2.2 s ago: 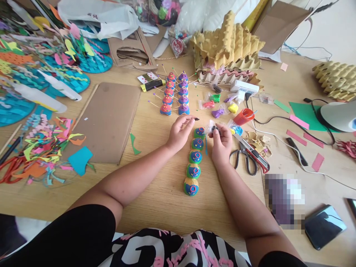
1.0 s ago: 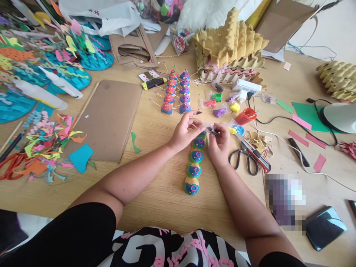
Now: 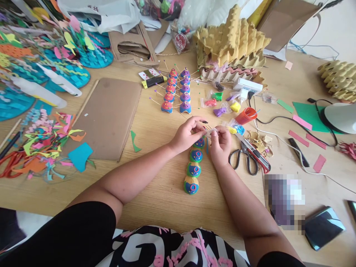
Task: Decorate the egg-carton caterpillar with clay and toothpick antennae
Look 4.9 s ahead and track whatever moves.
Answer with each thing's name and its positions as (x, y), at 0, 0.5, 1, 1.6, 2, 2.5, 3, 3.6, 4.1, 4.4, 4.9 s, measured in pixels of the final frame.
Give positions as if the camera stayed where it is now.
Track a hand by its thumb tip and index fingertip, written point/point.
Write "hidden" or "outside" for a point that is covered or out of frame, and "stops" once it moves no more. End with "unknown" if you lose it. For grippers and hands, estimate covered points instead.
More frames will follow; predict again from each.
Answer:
small clear bag of black clay: (211, 133) (213, 134) (211, 132) (220, 134) (222, 133) (223, 125) (202, 111) stops
small piece of black clay: (205, 122) (206, 119) (204, 121) (203, 123) (201, 121) (202, 122) (207, 129) (209, 130) (209, 130) hidden hidden
left hand: (209, 133)/(205, 121) (208, 134)/(206, 119) (208, 133)/(205, 121) (203, 124)/(203, 122) (201, 121)/(202, 121) (189, 114)/(202, 121) (190, 116)/(208, 129) (195, 120)/(209, 132) (193, 119)/(207, 132) (193, 117)/(205, 131) (196, 119)/(198, 119)
right hand: (214, 132)/(212, 133) (214, 131)/(212, 134) (209, 132)/(209, 135) (227, 127)/(226, 130) (225, 125)/(224, 133) (230, 125)/(231, 123) (204, 134)/(210, 125) (207, 133)/(209, 130) (208, 133)/(208, 129) (211, 131)/(211, 129) (217, 129)/(215, 130)

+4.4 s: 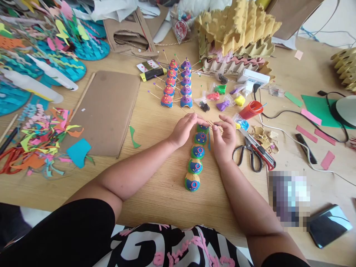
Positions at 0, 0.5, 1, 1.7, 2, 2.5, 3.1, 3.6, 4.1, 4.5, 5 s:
small piece of black clay: hidden hidden hidden (203, 116) (196, 114) (198, 116) (198, 116) (203, 117) (204, 119) (206, 122) (208, 127)
wooden toothpick: hidden hidden hidden hidden hidden hidden (214, 126) (221, 124) (221, 127) (216, 126) (211, 128)
left hand: (194, 110)/(207, 126) (198, 113)/(200, 114) (207, 123)/(208, 122) (201, 116)/(202, 117) (193, 110)/(195, 116) (197, 112)/(197, 119) (198, 112)/(197, 119) (202, 116)/(201, 117) (204, 118)/(201, 121) (205, 120)/(204, 124) (208, 124)/(208, 126)
right hand: (214, 126)/(213, 124) (220, 124)/(218, 125) (221, 124)/(213, 135) (228, 124)/(218, 123) (218, 126)/(215, 119) (214, 129)/(214, 128) (214, 128)/(215, 130) (225, 123)/(224, 121) (224, 122)/(221, 118) (217, 126)/(215, 123) (206, 129)/(206, 127)

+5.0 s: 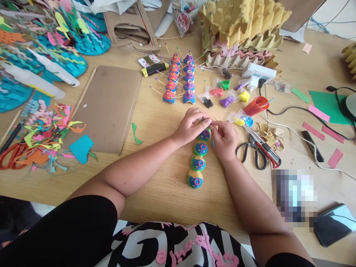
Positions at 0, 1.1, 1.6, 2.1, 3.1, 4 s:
small piece of black clay: (211, 123) (206, 114) hidden hidden hidden (214, 126)
wooden toothpick: (214, 125) (212, 119) (211, 119) (211, 118) (210, 117) (215, 125)
left hand: (212, 120)/(211, 123) (207, 111)/(206, 113) (202, 106)/(203, 114) (198, 102)/(203, 113) (205, 110)/(206, 108) (216, 128)/(215, 127)
right hand: (210, 125)/(209, 123) (219, 122)/(217, 123) (218, 122)/(215, 124) (215, 122)/(215, 126) (217, 121)/(214, 121) (217, 123)/(213, 129)

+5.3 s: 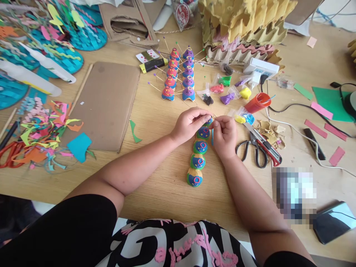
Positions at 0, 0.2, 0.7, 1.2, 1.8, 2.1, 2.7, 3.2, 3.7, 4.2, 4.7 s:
wooden toothpick: (214, 119) (214, 118) (214, 117) (213, 117) (214, 118) (214, 117) (212, 118) (213, 117) (212, 114) (213, 116) (200, 111)
left hand: (211, 117)/(211, 116) (211, 116)/(211, 116) (211, 114)/(212, 115) (213, 119)/(213, 115) (212, 117)/(212, 116) (212, 115)/(212, 116) (211, 113)/(210, 115) (211, 113)/(211, 112) (208, 110)/(208, 108) (210, 112)/(208, 115) (201, 104)/(198, 110)
right hand: (214, 121)/(214, 121) (215, 122)/(214, 122) (215, 121)/(213, 122) (214, 121)/(212, 122) (214, 121)/(212, 122) (214, 121)/(212, 122) (212, 120)/(211, 122) (214, 119)/(212, 121) (216, 118)/(214, 122) (214, 119)/(215, 117) (206, 123)/(211, 111)

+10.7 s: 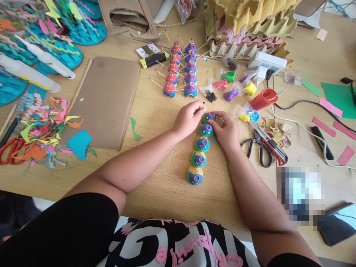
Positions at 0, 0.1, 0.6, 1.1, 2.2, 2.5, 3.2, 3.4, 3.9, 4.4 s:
green and blue egg-carton caterpillar: (202, 145) (202, 145) (202, 145) (202, 145) (202, 145) (201, 141) (195, 139) (202, 141) (206, 142) (206, 142)
left hand: (205, 110)/(203, 114) (205, 111)/(203, 115) (204, 111)/(204, 113) (202, 110)/(202, 107) (192, 92)/(194, 96) (197, 93)/(197, 98) (197, 94)/(197, 97) (195, 94)/(195, 97) (192, 93)/(194, 96) (199, 100)/(197, 101)
right hand: (209, 120)/(210, 115) (208, 120)/(210, 115) (209, 120)/(210, 114) (209, 119)/(211, 112) (223, 119)/(222, 121) (224, 119)/(222, 120) (219, 119)/(209, 117) (221, 121)/(212, 120) (219, 124)/(211, 122) (217, 127)/(213, 127)

